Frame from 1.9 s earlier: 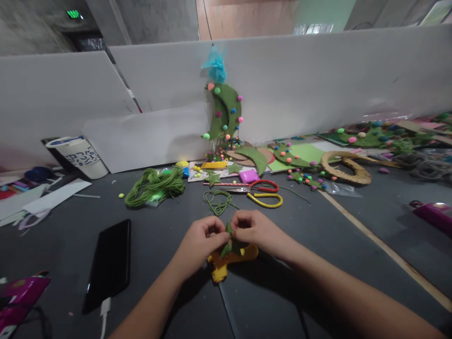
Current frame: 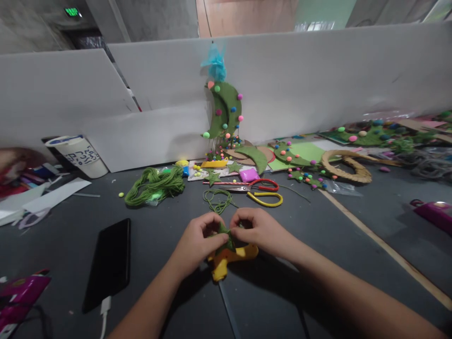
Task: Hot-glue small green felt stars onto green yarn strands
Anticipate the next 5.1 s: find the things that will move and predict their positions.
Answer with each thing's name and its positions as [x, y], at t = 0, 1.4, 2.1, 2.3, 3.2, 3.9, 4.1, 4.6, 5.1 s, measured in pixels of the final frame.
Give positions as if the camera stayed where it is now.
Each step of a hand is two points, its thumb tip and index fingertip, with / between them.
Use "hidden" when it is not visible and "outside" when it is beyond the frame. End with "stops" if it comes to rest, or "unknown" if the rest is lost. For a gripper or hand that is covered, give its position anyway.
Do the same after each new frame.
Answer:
small green yarn-wrapped star: [225, 235] [210, 218] [190, 203] [204, 209] [203, 207] [213, 212] [212, 211] hidden hidden
yellow hot glue gun: [227, 258] [227, 258] [230, 240] [249, 205] [238, 227] [242, 206] [242, 205] [212, 258] [211, 259]
left hand: [228, 238]/[225, 234] [207, 216]/[206, 217] [188, 201]/[185, 201] [201, 209]/[199, 208] [202, 211]/[199, 207] [211, 214]/[209, 213] [209, 214]/[208, 213] [205, 212]/[201, 211] [200, 210]/[197, 211]
right hand: [237, 234]/[233, 236] [242, 217]/[234, 211] [240, 256]/[234, 244] [241, 220]/[240, 217] [231, 238]/[232, 234] [229, 225]/[224, 209] [229, 224]/[226, 212] [213, 266]/[205, 246] [213, 269]/[205, 251]

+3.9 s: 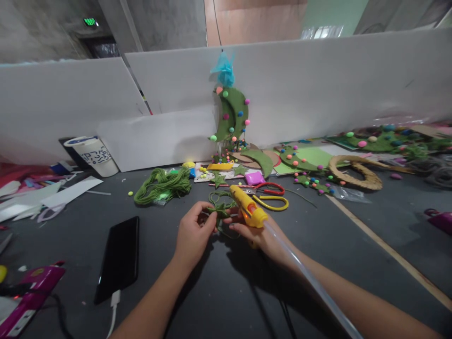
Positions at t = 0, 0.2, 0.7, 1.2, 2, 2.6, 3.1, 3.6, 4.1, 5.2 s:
small green yarn-wrapped star: [220, 213] [219, 212] hidden hidden [208, 210] stops
yellow hot glue gun: [249, 207] [249, 207] [219, 256] [219, 258] [242, 220] stops
left hand: [218, 214]/[215, 213] [215, 215]/[215, 214] [212, 212]/[208, 211] [207, 210]/[204, 211] [210, 208]/[207, 206] stops
right hand: [235, 226]/[231, 210] [236, 225]/[232, 213] [219, 265]/[212, 245] [219, 268]/[212, 250] [234, 229]/[231, 225] [234, 229]/[233, 227] [233, 228]/[229, 221] [233, 228]/[231, 227] [232, 229]/[232, 228] [233, 227]/[234, 231]

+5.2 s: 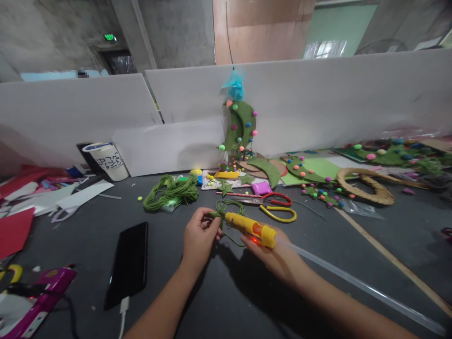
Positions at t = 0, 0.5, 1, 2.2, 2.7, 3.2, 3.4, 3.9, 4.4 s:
small green yarn-wrapped star: [219, 217] [219, 216] [200, 203] [234, 227] [237, 236] [239, 240] [239, 242] [241, 248] [241, 248]
yellow hot glue gun: [251, 229] [249, 231] [231, 274] [240, 276] stops
left hand: [221, 218]/[216, 216] [220, 219]/[215, 217] [201, 206]/[194, 205] [234, 230]/[231, 227] [237, 237]/[236, 234] [239, 242]/[239, 240] [239, 242]/[240, 241] [238, 245]/[241, 246] [238, 247]/[240, 248]
right hand: [243, 238]/[243, 242] [245, 237]/[251, 245] [249, 285]/[239, 274] [243, 234]/[243, 235] [245, 232]/[246, 226] [244, 238]/[242, 236] [246, 238]/[243, 238] [248, 242]/[247, 243] [248, 246]/[246, 246]

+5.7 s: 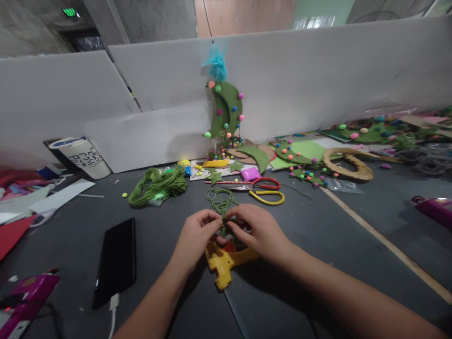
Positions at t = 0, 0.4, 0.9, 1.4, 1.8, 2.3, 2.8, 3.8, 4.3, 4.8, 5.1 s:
small green yarn-wrapped star: [225, 225] [226, 227] [224, 224] [227, 225] [228, 229] [229, 232] [229, 235] [228, 228] [229, 231] [227, 230] [222, 216]
left hand: [225, 221]/[223, 222] [228, 224]/[224, 223] [224, 221]/[220, 222] [225, 226]/[225, 226] [226, 226]/[225, 228] [228, 224]/[228, 230] [228, 225]/[226, 232] [212, 212]/[214, 224] [229, 220]/[227, 223] [227, 221]/[224, 228] [217, 212]/[214, 219]
right hand: [232, 224]/[227, 221] [232, 223]/[230, 222] [230, 223]/[230, 224] [236, 223]/[237, 226] [235, 221]/[232, 226] [238, 225]/[236, 228] [236, 227]/[235, 229] [235, 221]/[237, 224] [235, 222]/[236, 226] [232, 219]/[233, 225] [236, 208]/[230, 199]

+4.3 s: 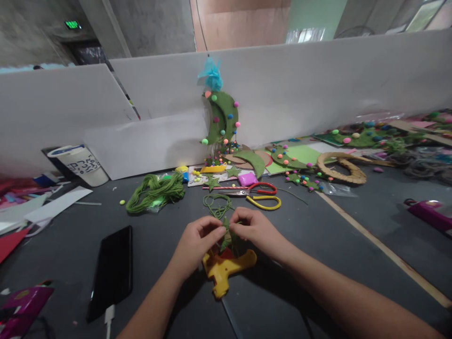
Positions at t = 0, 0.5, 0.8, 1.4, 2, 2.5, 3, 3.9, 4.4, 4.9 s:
small green yarn-wrapped star: [226, 237] [224, 237] [219, 222] [225, 224] [227, 218] [225, 227] [222, 227] [191, 205] [203, 213] [203, 213]
yellow hot glue gun: [225, 268] [225, 268] [225, 268] [225, 268] [225, 268] [225, 268] [225, 268] [219, 241] [232, 219] [231, 219]
left hand: [225, 227]/[224, 230] [224, 228]/[220, 235] [214, 218]/[211, 226] [218, 225]/[219, 226] [209, 218]/[207, 229] [223, 227]/[224, 228] [217, 226]/[217, 224] [192, 208]/[186, 206] [204, 213]/[199, 211] [209, 215]/[203, 213]
right hand: [232, 228]/[233, 232] [229, 225]/[229, 231] [232, 214]/[227, 205] [232, 222]/[232, 220] [236, 217]/[237, 214] [229, 224]/[227, 219] [241, 208]/[231, 204] [231, 257]/[223, 243] [226, 228]/[229, 232] [226, 228]/[225, 230]

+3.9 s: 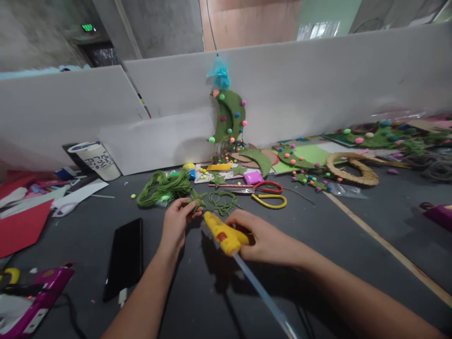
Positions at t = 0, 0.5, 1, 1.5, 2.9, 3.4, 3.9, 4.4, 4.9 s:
small green yarn-wrapped star: [198, 201] [209, 208] [209, 208] [209, 208] [210, 208] [210, 207] [212, 205] [196, 199] [233, 231]
yellow hot glue gun: [224, 234] [237, 214] [237, 214] [236, 214] [237, 214] [238, 212] [230, 231] [222, 251] [227, 259]
left hand: [199, 203]/[193, 201] [210, 208]/[206, 206] [215, 210]/[209, 209] [215, 211]/[209, 209] [214, 211]/[208, 208] [213, 210]/[209, 209] [213, 209]/[208, 209] [195, 201]/[190, 198] [228, 231]/[228, 227]
right hand: [236, 251]/[228, 237] [231, 223]/[234, 227] [231, 223]/[230, 224] [231, 223]/[229, 223] [231, 223]/[234, 227] [233, 221]/[234, 225] unknown

